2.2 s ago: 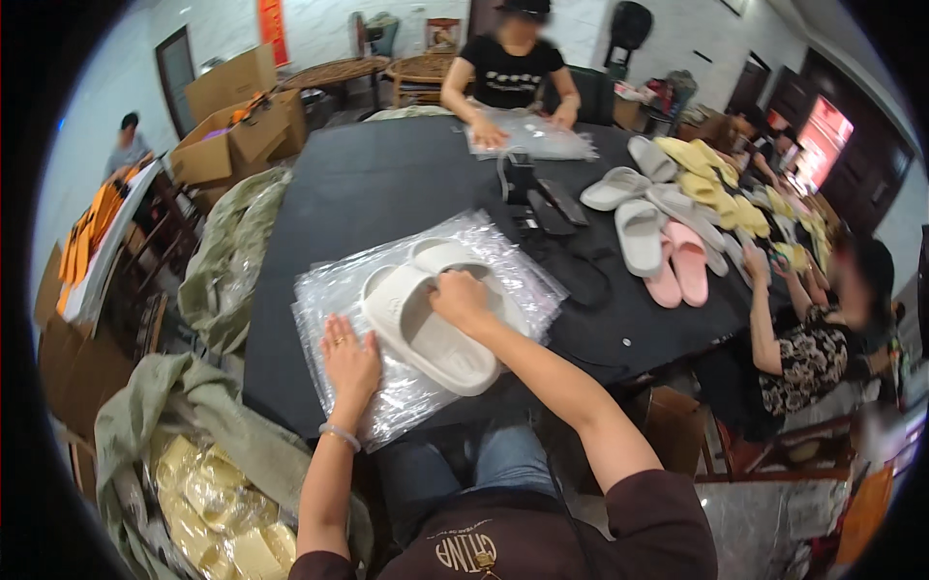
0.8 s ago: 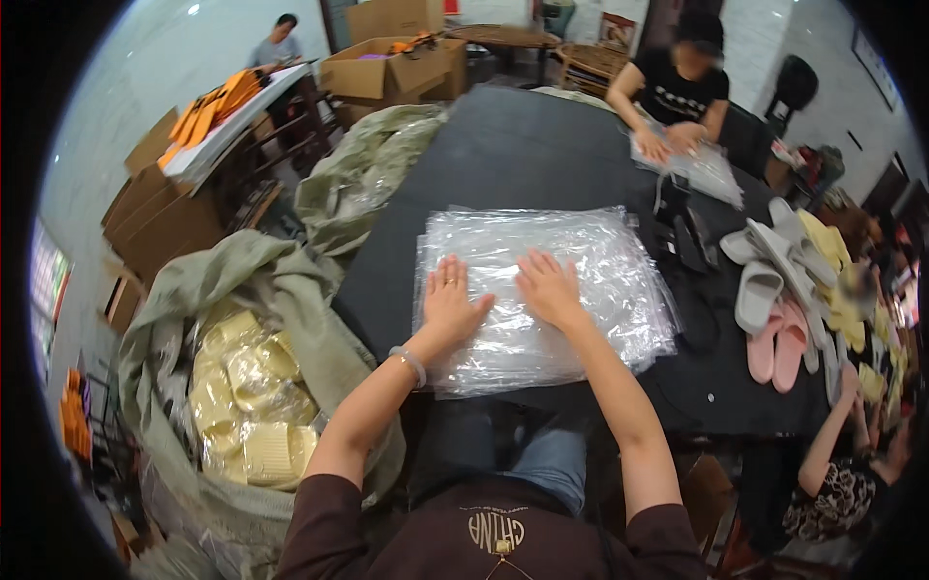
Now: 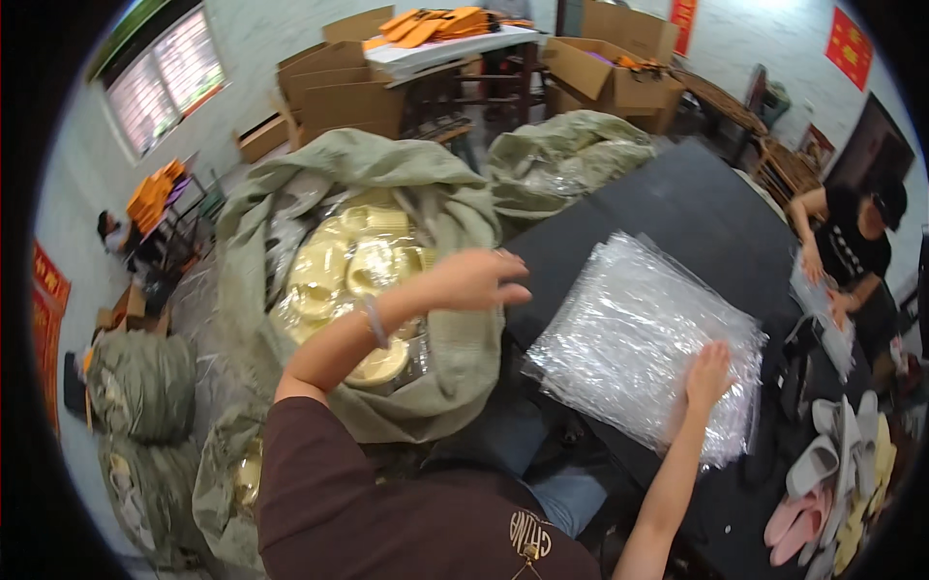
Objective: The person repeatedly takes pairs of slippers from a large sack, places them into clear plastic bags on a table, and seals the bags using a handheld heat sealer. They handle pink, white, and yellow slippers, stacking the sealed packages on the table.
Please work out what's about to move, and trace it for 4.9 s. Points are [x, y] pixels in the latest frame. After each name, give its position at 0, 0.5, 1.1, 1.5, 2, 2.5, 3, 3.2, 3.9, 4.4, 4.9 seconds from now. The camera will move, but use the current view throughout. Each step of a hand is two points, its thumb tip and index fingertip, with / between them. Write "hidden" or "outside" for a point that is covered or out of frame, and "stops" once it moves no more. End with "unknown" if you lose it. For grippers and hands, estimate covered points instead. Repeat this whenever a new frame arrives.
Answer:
pair of light grey slippers: hidden [291, 217] [277, 238] hidden hidden hidden [653, 356] [658, 361] [662, 359] [651, 358] [655, 360]
clear plastic bag: hidden [291, 217] [277, 238] hidden hidden hidden [653, 356] stops
left hand: [517, 296]/[516, 271] [296, 271]/[275, 272] [250, 254]/[247, 242] [283, 216]/[282, 197] [231, 168]/[236, 148] unknown

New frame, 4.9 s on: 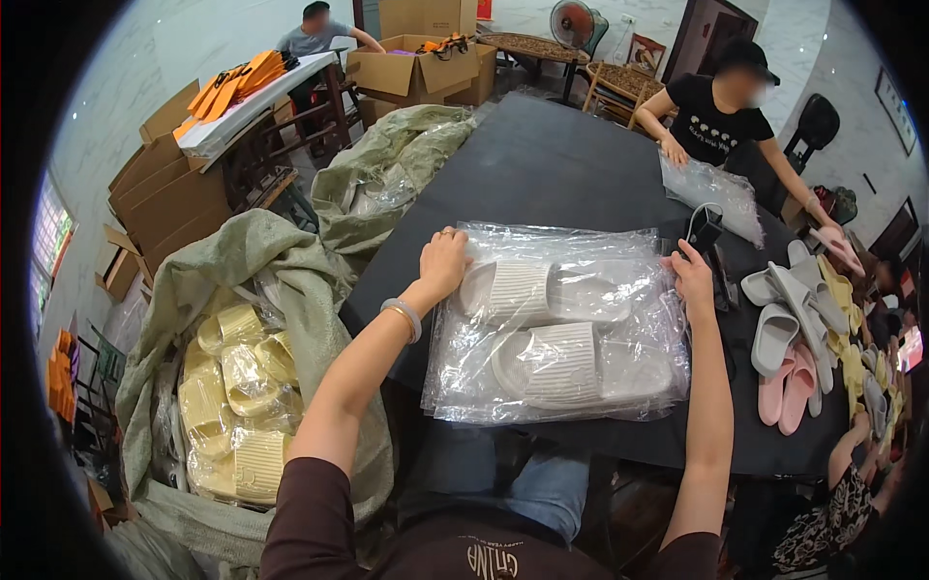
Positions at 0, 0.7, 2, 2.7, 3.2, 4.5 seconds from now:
pair of light grey slippers: [560, 331] [559, 331] [553, 298] [547, 306] [543, 312] [715, 319]
left hand: [469, 259]/[464, 241] [473, 263]/[465, 257] [458, 230]/[454, 232] [454, 350]/[429, 361] [448, 355]/[437, 361] [477, 319]/[451, 283]
right hand: [675, 252]/[677, 242] [671, 268]/[675, 259] [686, 260]/[681, 248] [674, 309]/[666, 307] [684, 310]/[675, 315] [709, 316]/[705, 303]

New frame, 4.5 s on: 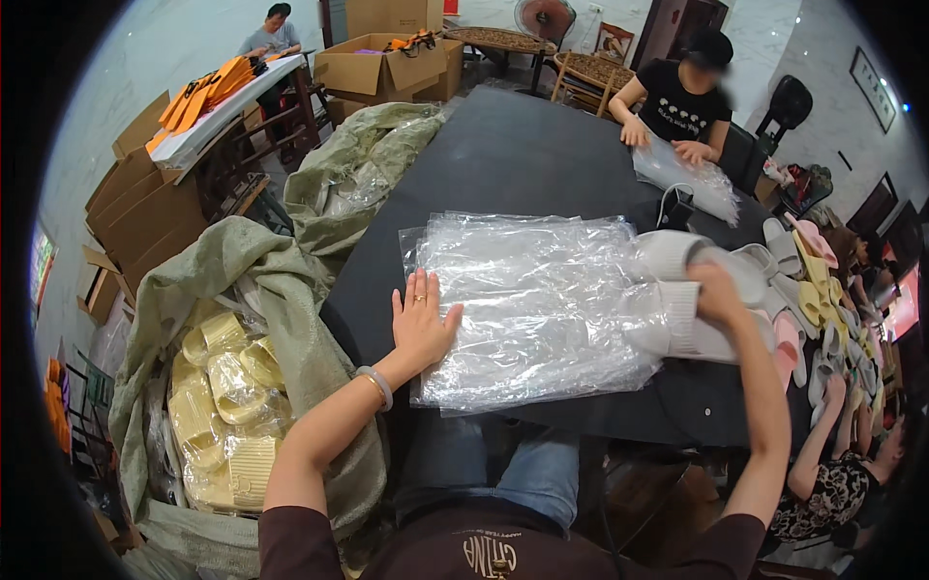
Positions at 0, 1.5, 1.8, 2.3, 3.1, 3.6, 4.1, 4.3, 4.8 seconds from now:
pair of light grey slippers: [694, 297] [578, 310] [573, 311] [635, 312] [786, 316] stops
left hand: [458, 309]/[430, 275] [455, 299]/[439, 268] [487, 271]/[484, 242] [493, 269]/[484, 242] [488, 270]/[478, 243] [491, 272]/[480, 246] stops
right hand: [688, 295]/[684, 282] [580, 299]/[583, 284] [576, 297]/[576, 287] [645, 287]/[649, 284] [682, 235]/[682, 235] [603, 283]/[605, 278] [632, 239]/[633, 230] [619, 240]/[627, 235] [587, 238]/[600, 232]

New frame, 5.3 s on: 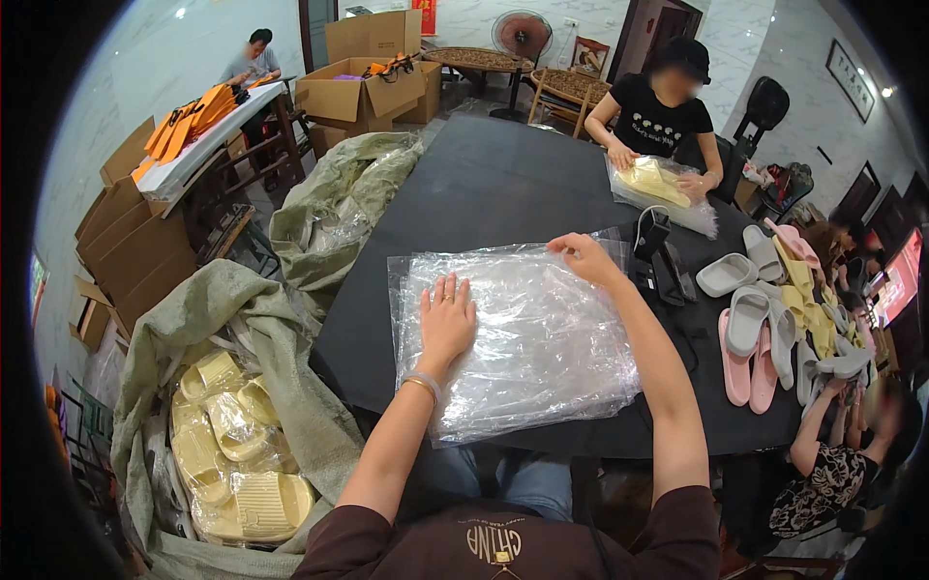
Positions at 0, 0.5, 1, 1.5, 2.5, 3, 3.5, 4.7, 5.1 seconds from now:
clear plastic bag: [512, 336] [514, 335] [514, 334] [517, 336] [516, 336] [523, 339] [511, 342] [472, 346] [474, 345]
stack of clear plastic bags: [518, 342] [518, 342] [518, 342] [518, 342] [518, 342] [518, 342] [518, 342] [471, 351] [474, 350]
left hand: [472, 304]/[464, 281] [472, 304]/[465, 280] [471, 304]/[463, 280] [472, 304]/[464, 279] [473, 303]/[461, 275] [497, 313]/[481, 283] [451, 293]/[434, 277] [385, 298]/[367, 305] [385, 305]/[381, 305]
right hand: [565, 255]/[554, 249] [556, 270]/[549, 265] [553, 265]/[549, 273] [571, 256]/[569, 250] [591, 295]/[589, 302] [626, 281]/[621, 271] [549, 298]/[557, 280] [541, 325]/[589, 302] [550, 317]/[587, 298]

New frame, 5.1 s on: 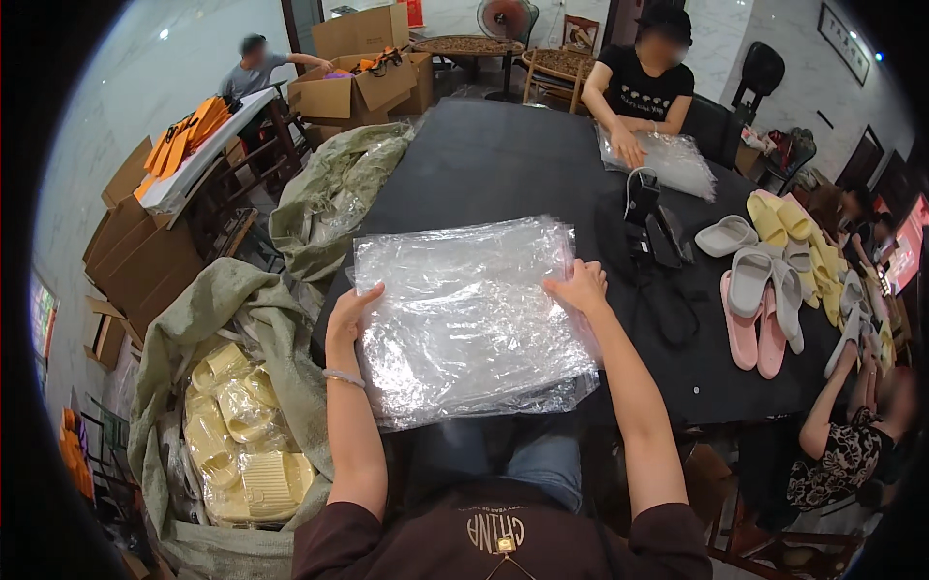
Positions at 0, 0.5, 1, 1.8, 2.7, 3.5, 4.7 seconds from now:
clear plastic bag: [472, 319] [479, 289] [500, 193] [494, 192] [506, 290] stops
stack of clear plastic bags: [472, 323] [479, 292] [498, 197] [489, 196] [508, 293] stops
left hand: [381, 285]/[380, 286] [375, 264]/[379, 255] [348, 219]/[348, 204] [395, 204]/[391, 194] [438, 257]/[404, 234] [459, 284]/[442, 252] [215, 363]/[214, 361]
right hand: [545, 287]/[583, 266] [573, 267]/[579, 241] [630, 232]/[625, 217] [588, 214]/[588, 213] [522, 248]/[531, 234] [532, 269]/[548, 248] [527, 279]/[527, 262]

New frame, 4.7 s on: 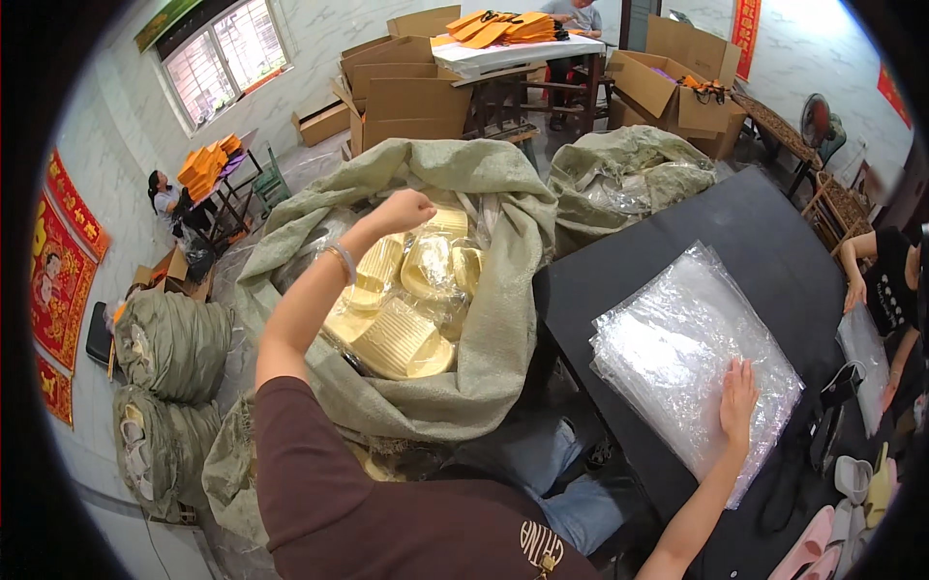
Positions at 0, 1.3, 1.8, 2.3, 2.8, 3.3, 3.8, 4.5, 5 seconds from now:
pair of light grey slippers: [319, 244] [451, 196] [722, 348] [709, 382] [721, 361] [712, 363] [733, 363] [726, 355] [721, 353]
clear plastic bag: [319, 244] [451, 196] [738, 348] [726, 374] [723, 366] [720, 372] [741, 378] [739, 367] [733, 369]
left hand: [438, 214]/[435, 211] [449, 118]/[437, 128] [686, 213]/[681, 218] [714, 243]/[693, 250] [690, 253]/[678, 267] [687, 272]/[678, 288] [688, 281]/[675, 280] [687, 288]/[668, 289] [691, 290]/[674, 291]
right hand: [729, 375]/[737, 361] [727, 379]/[737, 361] [781, 385]/[770, 360] [769, 400]/[767, 389] [769, 396]/[780, 392] [815, 409]/[796, 400] [798, 446]/[799, 444] [748, 401]/[760, 375] [712, 370]/[723, 353]

